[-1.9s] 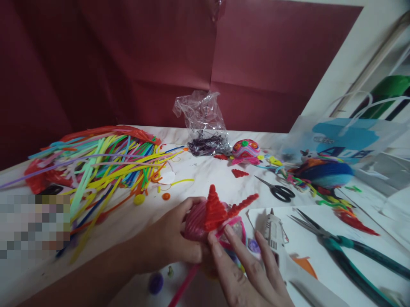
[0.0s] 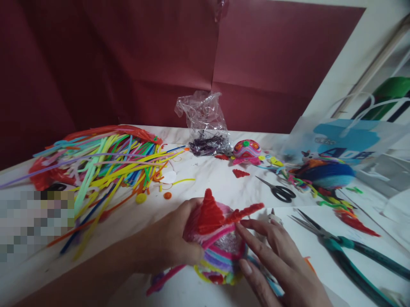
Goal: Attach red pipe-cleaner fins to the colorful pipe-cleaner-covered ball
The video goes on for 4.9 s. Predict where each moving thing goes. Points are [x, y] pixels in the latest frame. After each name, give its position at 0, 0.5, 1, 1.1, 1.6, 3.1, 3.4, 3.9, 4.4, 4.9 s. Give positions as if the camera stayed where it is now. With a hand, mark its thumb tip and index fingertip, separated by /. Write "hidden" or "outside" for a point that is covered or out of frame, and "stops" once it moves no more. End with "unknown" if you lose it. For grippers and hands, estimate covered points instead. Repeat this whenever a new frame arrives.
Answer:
colorful pipe-cleaner ball with red fins: [217, 239] [214, 233] [217, 223] [215, 221] [205, 224] [196, 232] [195, 230] [199, 223] stops
left hand: [207, 259]/[216, 211] [202, 247]/[214, 209] [216, 238]/[209, 208] [217, 243]/[208, 211] [218, 259]/[202, 227] [190, 250]/[200, 180] [183, 245]/[198, 181] [182, 231]/[196, 190] [180, 227]/[198, 202] [178, 230]/[195, 201]
right hand: [245, 262]/[234, 228] [247, 259]/[238, 218] [229, 227]/[222, 185] [223, 232]/[218, 185] [207, 240]/[216, 188] [215, 243]/[171, 197] [216, 245]/[176, 198] [218, 234]/[199, 185] [214, 238]/[202, 195] [215, 236]/[203, 195]

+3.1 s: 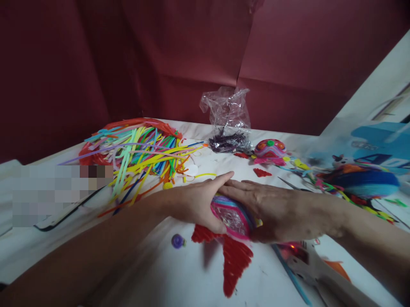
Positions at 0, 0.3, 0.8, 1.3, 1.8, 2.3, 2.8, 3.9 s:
colorful pipe-cleaner ball with red fins: [232, 218] [231, 216] [231, 211] stops
left hand: [228, 233]/[232, 172] [223, 227]/[229, 173] [218, 216]/[225, 182] [218, 211]/[229, 192] [213, 215]/[226, 191] [212, 214]/[224, 191] [214, 215]/[225, 191] [230, 223]/[229, 190]
right hand: [249, 230]/[208, 184] [251, 233]/[211, 187] [252, 223]/[231, 177] [249, 226]/[233, 186] [250, 224]/[234, 187] [250, 222]/[235, 186] [243, 222]/[241, 186] [244, 221]/[235, 185]

